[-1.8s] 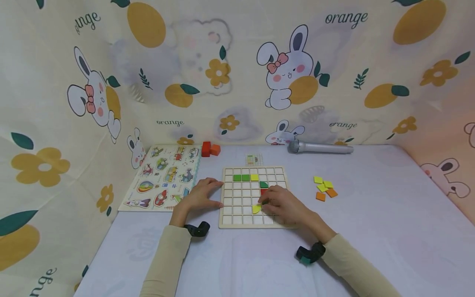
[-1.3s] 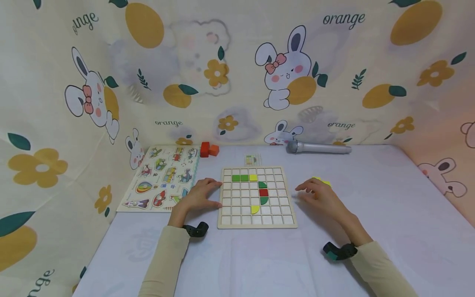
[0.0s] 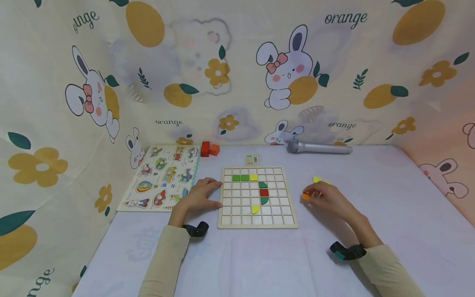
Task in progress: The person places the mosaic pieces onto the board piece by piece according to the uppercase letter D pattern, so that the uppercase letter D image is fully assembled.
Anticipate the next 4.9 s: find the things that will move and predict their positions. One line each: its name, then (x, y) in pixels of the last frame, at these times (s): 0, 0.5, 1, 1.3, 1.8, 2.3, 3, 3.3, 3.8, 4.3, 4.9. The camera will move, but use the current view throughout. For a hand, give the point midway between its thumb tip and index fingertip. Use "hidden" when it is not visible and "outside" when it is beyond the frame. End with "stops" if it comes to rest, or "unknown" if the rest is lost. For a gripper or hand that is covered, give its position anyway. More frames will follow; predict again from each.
orange square tile: (306, 197) (262, 207) (247, 211) stops
orange square tile: (331, 193) (331, 193) (331, 193) (331, 193) (331, 193) (331, 193) (331, 193) (331, 192) (330, 195) (287, 199) (241, 211)
right hand: (310, 197) (266, 209) (251, 214) (250, 213) (257, 206) (292, 196) (332, 191) (334, 192) (334, 194) (291, 199) (245, 213)

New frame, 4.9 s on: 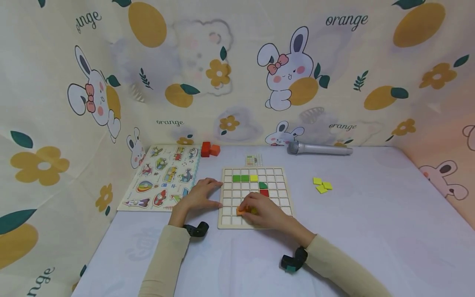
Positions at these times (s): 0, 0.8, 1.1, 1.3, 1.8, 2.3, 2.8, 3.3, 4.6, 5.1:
yellow square tile: (327, 186) (327, 186) (327, 186) (327, 186) (327, 185) (328, 184) (327, 185) (311, 181) (237, 201) (237, 201)
right hand: (245, 213) (240, 212) (254, 199) (271, 191) (312, 180) (329, 184) (331, 187) (314, 181) (241, 202) (241, 201)

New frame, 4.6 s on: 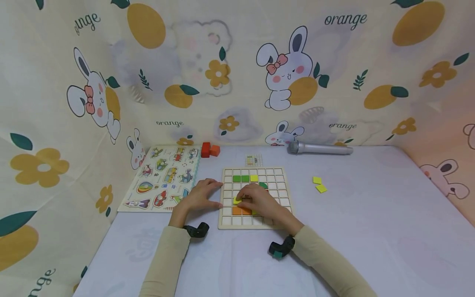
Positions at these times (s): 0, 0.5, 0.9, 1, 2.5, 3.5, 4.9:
yellow square tile: (317, 180) (317, 180) (317, 180) (317, 180) (318, 179) (294, 177) (237, 194)
right hand: (241, 202) (241, 201) (255, 193) (259, 192) (317, 177) (296, 178) (239, 194)

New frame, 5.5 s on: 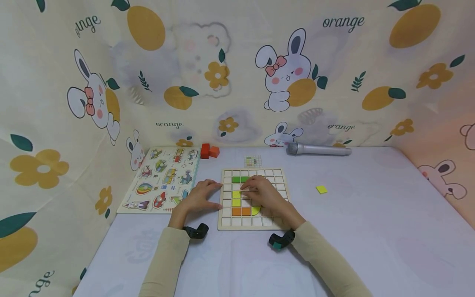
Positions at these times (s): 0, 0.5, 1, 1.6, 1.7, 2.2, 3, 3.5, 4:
yellow square tile: (322, 189) (322, 189) (322, 189) (322, 189) (322, 189) (321, 188) (270, 185) (238, 187) hidden
right hand: (247, 191) (275, 183) (301, 182) (319, 183) (320, 184) (323, 188) (273, 185) (242, 188) unknown

